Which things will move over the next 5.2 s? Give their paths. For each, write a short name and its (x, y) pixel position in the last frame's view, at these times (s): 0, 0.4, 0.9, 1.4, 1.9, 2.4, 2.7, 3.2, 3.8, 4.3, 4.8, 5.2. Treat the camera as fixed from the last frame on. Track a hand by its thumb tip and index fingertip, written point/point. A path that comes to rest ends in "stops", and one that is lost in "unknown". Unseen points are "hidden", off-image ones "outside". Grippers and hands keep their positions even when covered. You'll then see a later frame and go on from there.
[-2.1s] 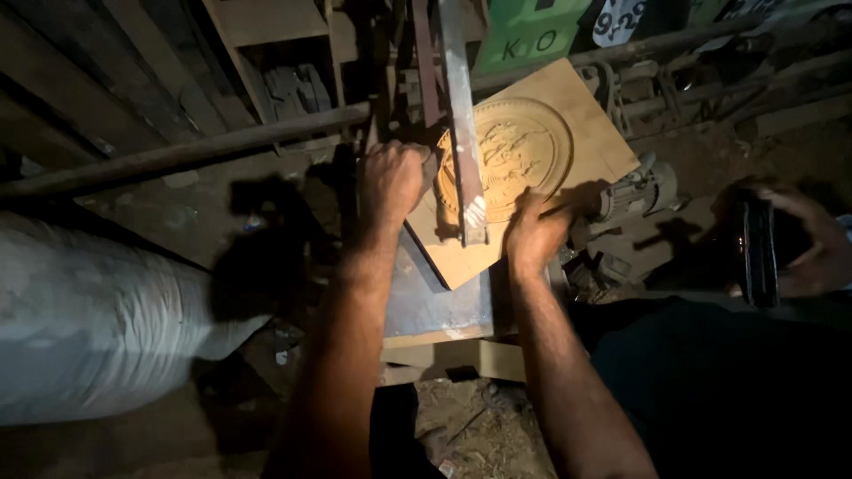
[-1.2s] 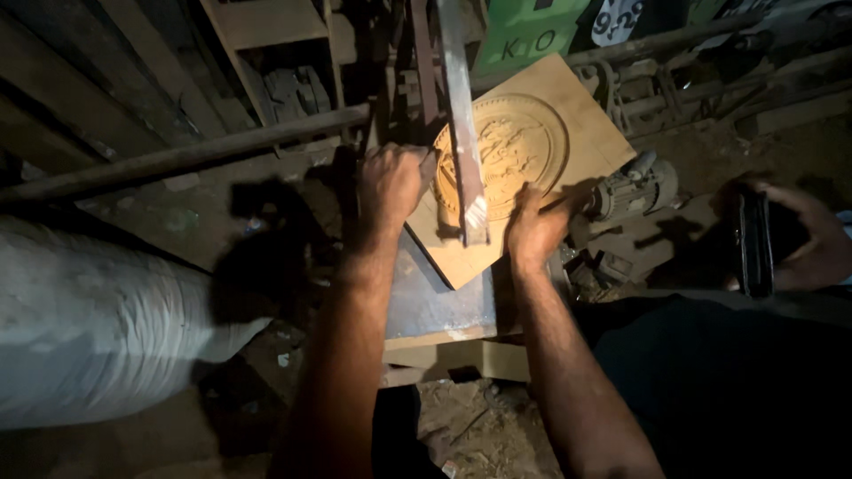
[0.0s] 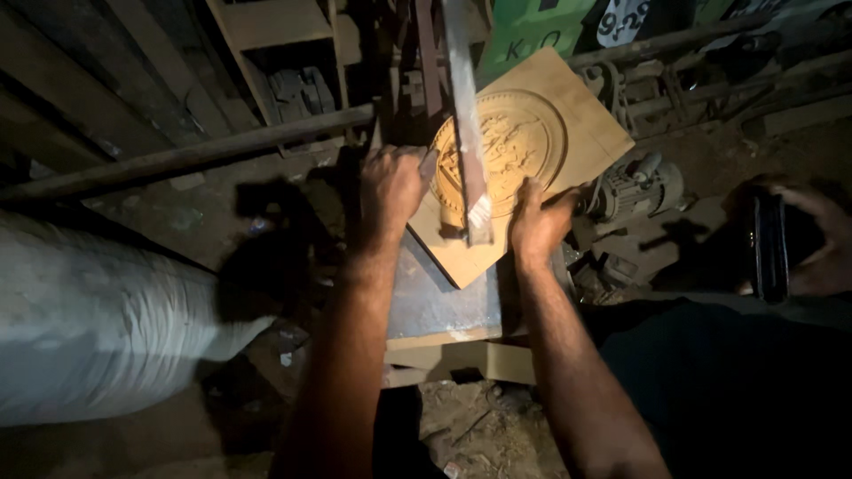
carved oval wooden plaque: (497, 157) (495, 158) (495, 156) (493, 155) (491, 153) (488, 153) (487, 153) (484, 152) (481, 151) stops
wooden offcut with curved cutout: (588, 133) (587, 130) (584, 128) (583, 125) (580, 122) (577, 119) (575, 117) (571, 114) (568, 110) (566, 108) (561, 106) (560, 104)
left hand: (424, 162)/(417, 163) (433, 156)/(423, 162) (421, 160)/(417, 166) (430, 153)/(421, 160) (427, 156)/(418, 165) (428, 159)/(418, 143) (435, 161)/(416, 137) (428, 159)/(415, 139) (426, 161)/(411, 140) stops
right hand: (534, 181)/(568, 184) (532, 183)/(583, 185) (530, 177)/(584, 176) (531, 175)/(574, 173) (528, 173)/(585, 174) (526, 176)/(580, 175) (524, 168)/(583, 165) (522, 172)/(559, 152) (516, 167)/(542, 150) (516, 164)/(540, 145) (513, 164)/(538, 144) (513, 158)/(539, 139)

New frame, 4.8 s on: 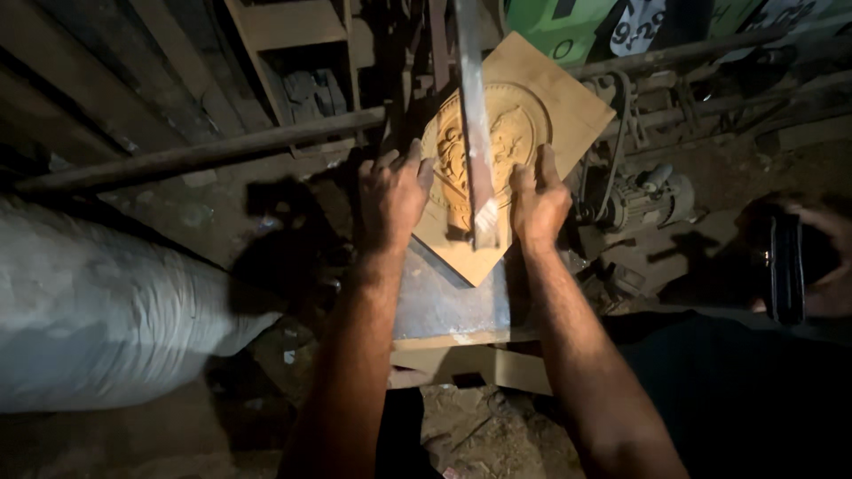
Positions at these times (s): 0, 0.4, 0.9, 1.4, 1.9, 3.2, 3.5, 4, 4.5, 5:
wooden offcut with curved cutout: (571, 113) (570, 111) (570, 108) (568, 106) (563, 105) (555, 105) (553, 104) stops
right hand: (521, 170)/(547, 151) (521, 164)/(548, 146) (522, 169)/(544, 152) (520, 163)/(543, 147) (518, 166)/(544, 146) (519, 160)/(543, 139) (517, 157)/(542, 136) stops

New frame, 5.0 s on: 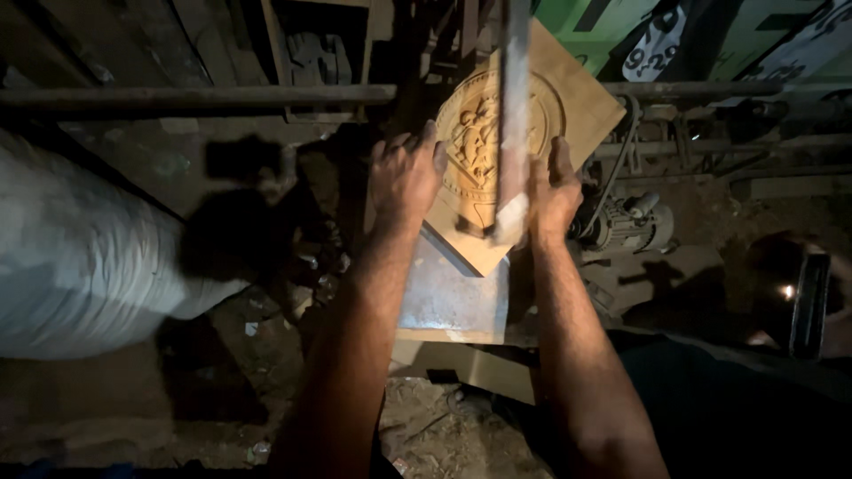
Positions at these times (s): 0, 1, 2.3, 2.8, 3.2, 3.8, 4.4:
left hand: (443, 148)/(430, 124) (436, 161)/(427, 129) (480, 168)/(447, 115) (476, 168)/(444, 117) stops

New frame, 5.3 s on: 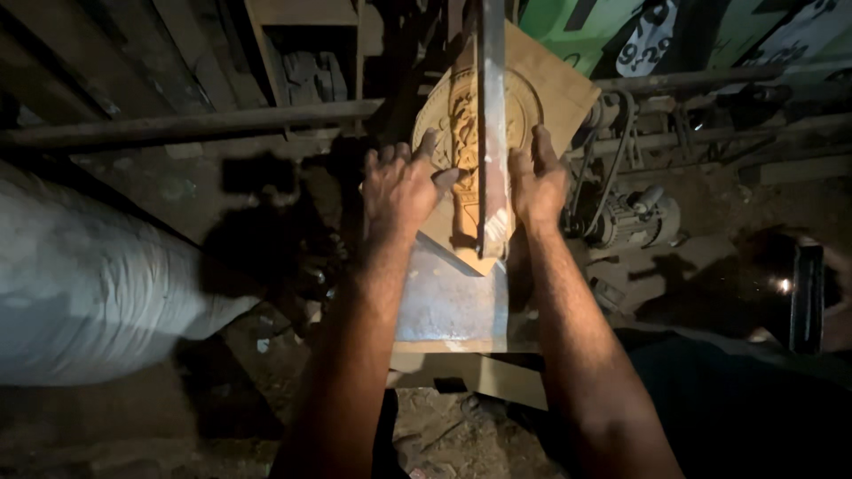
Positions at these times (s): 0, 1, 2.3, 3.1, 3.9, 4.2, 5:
carved oval wooden plaque: (478, 137) (476, 136) (474, 132) (471, 128) (468, 126) stops
wooden offcut with curved cutout: (560, 93) (559, 91) (556, 86) (553, 80) (549, 77) (547, 76) (542, 74)
right hand: (519, 152)/(541, 128) (520, 151)/(539, 123) (518, 144)/(537, 117) (517, 142)/(534, 114) (516, 139)/(531, 111) (510, 136)/(532, 113) (498, 141)/(527, 112)

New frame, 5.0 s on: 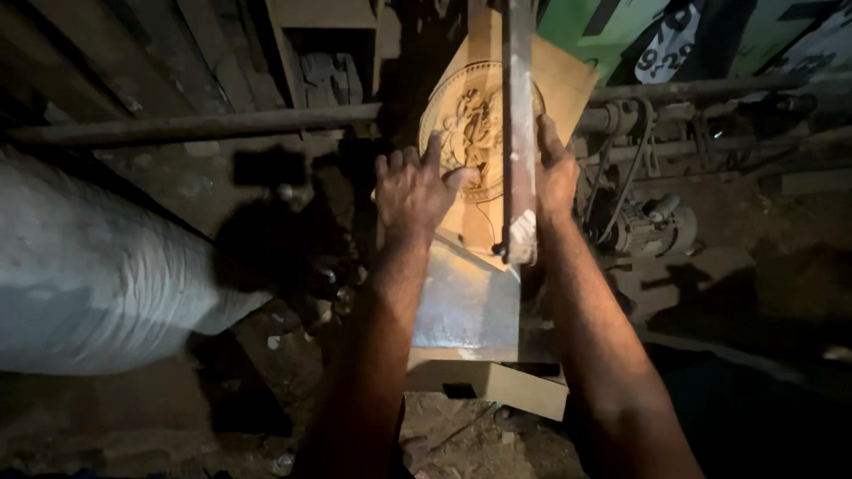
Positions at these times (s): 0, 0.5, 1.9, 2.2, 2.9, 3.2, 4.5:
carved oval wooden plaque: (482, 133) (479, 131) (474, 131) (474, 130) (468, 126) (466, 127) (431, 131)
wooden offcut with curved cutout: (563, 82) (560, 79) (553, 76) (553, 74) (543, 66) (543, 85) (662, 193)
left hand: (474, 171)/(433, 130) (472, 171)/(430, 131) (467, 165)/(424, 126) (467, 166)/(423, 128) (464, 163)/(419, 128) (464, 165)/(421, 124) (404, 168)/(370, 128)
right hand: (516, 148)/(546, 120) (520, 145)/(543, 115) (517, 138)/(537, 113) (523, 131)/(526, 112) (508, 134)/(520, 106) (527, 124)/(554, 95) (644, 240)/(669, 211)

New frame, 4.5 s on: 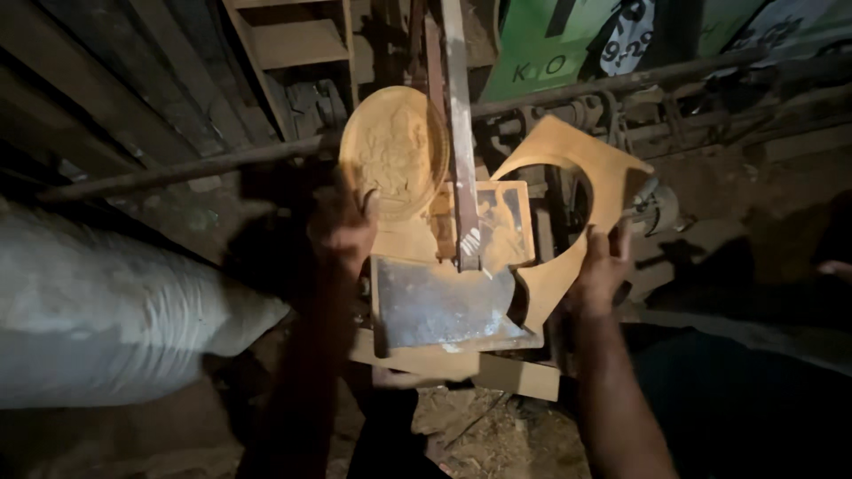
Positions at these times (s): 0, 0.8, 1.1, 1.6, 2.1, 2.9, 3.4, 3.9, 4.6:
carved oval wooden plaque: (394, 160) (363, 193) (358, 244) (364, 283) (369, 292) (372, 303) (390, 336) (379, 318) (367, 348)
wooden offcut with curved cutout: (606, 189) (642, 276) (656, 300) (666, 327) (650, 341) (653, 391) (628, 438) (621, 476) (671, 370)
left hand: (376, 193)/(340, 165) (347, 237)/(358, 217) (335, 293)/(354, 274) (344, 332)/(353, 313) (339, 336)/(354, 326) (353, 359)/(364, 335) (405, 388)/(397, 347) (374, 401)/(377, 371) (348, 407)/(357, 384)
right hand: (594, 232)/(615, 204) (642, 321)/(622, 307) (652, 376)/(630, 361) (660, 413)/(638, 394) (663, 433)/(643, 409) (659, 447)/(644, 425) outside/(632, 469) outside outside/(626, 465)

